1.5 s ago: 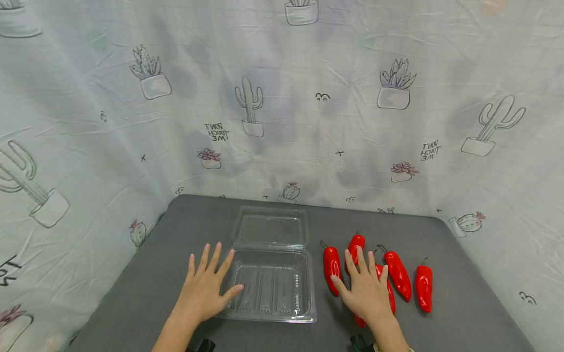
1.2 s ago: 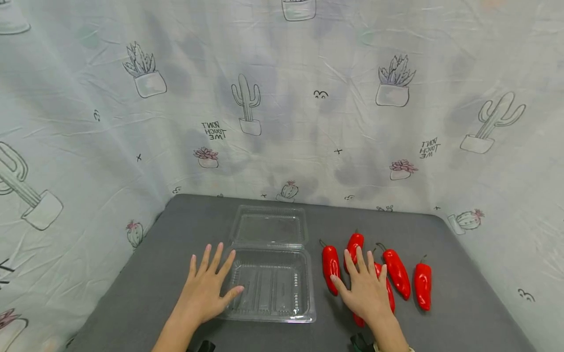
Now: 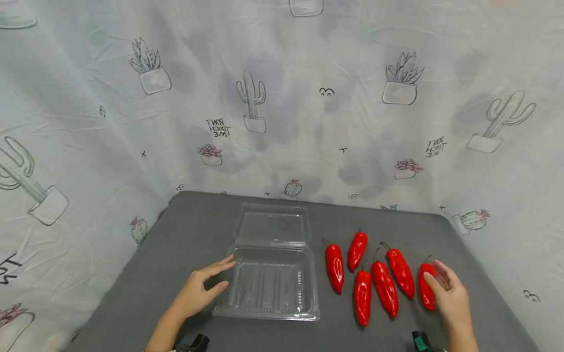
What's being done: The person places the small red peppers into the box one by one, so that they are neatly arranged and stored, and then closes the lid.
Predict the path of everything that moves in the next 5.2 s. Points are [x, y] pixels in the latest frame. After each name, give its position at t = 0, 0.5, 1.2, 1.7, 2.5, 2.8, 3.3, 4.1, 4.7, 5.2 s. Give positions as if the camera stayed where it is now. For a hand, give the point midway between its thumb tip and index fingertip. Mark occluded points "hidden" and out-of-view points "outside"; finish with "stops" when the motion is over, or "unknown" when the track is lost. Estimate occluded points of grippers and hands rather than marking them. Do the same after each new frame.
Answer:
red pepper: [427, 286] [427, 286] [425, 284] [426, 285] [428, 284] [427, 284] [429, 285] [412, 269] [371, 262] [338, 266]
right hand: [431, 268] [436, 278] [430, 280] [430, 281] [432, 283] [433, 283] [434, 282] [414, 266] [372, 261] [336, 262]

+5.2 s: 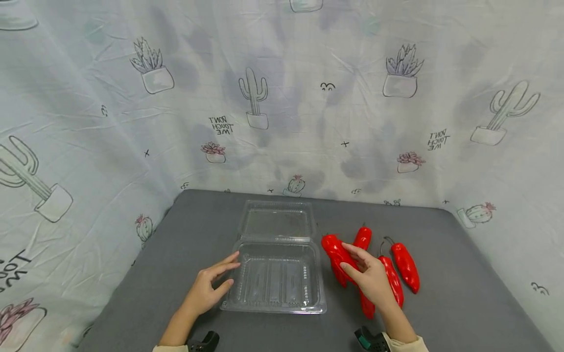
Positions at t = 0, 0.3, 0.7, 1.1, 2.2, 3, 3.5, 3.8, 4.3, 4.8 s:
red pepper: [341, 257] [324, 256] [301, 258] [285, 267] [279, 294] [280, 295] [280, 290] [281, 287] stops
right hand: [340, 256] [324, 254] [299, 257] [280, 267] [272, 295] [271, 293] [272, 291] [271, 290] [272, 281] [275, 270]

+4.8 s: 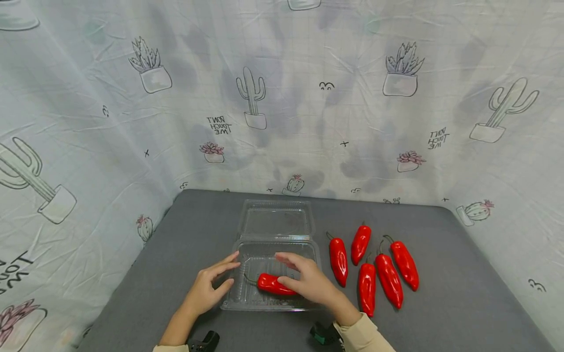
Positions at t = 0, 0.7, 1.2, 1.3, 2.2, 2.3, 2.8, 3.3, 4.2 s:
right hand: [273, 269] [304, 255] [340, 246] [350, 244] [402, 244] [404, 245] [407, 253] [406, 259] [407, 262]

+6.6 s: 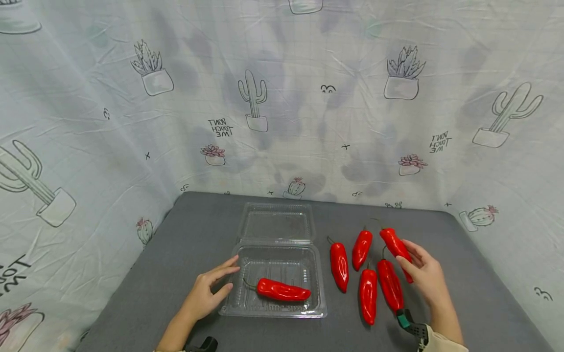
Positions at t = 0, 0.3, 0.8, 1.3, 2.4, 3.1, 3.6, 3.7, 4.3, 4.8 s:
red pepper: [398, 251] [388, 250] [367, 248] [347, 253] [302, 259] [286, 264] [283, 271] [284, 272] [284, 278] [283, 278]
right hand: [400, 250] [387, 249] [367, 250] [345, 254] [300, 260] [282, 267] [278, 274] [278, 276] stops

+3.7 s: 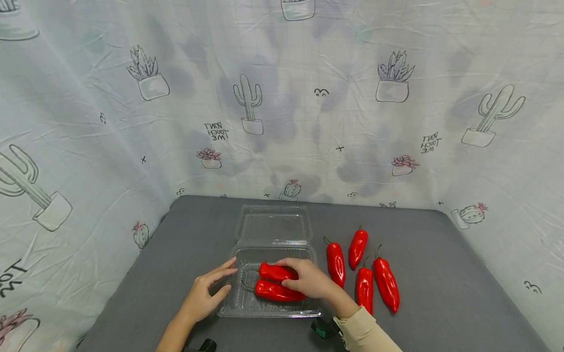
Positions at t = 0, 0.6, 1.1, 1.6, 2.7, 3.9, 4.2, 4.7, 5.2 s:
right hand: [275, 277] [275, 282] [275, 281] [276, 281] [273, 284] [285, 263] [302, 259] [343, 255] [373, 263]

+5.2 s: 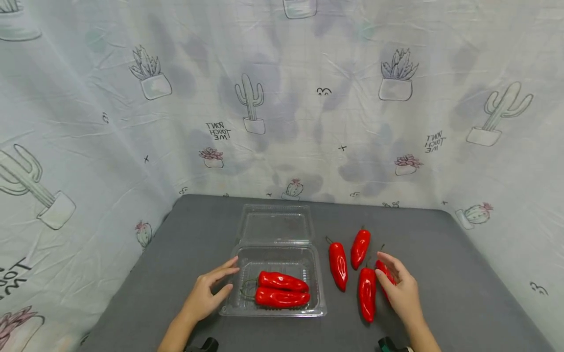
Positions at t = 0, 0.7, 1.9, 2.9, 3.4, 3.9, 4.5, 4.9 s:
red pepper: [387, 277] [387, 277] [389, 280] [392, 279] [392, 278] [392, 277] [380, 274] [372, 274]
right hand: [375, 263] [390, 272] [389, 274] [394, 274] [394, 274] [392, 271] [379, 267] [369, 264]

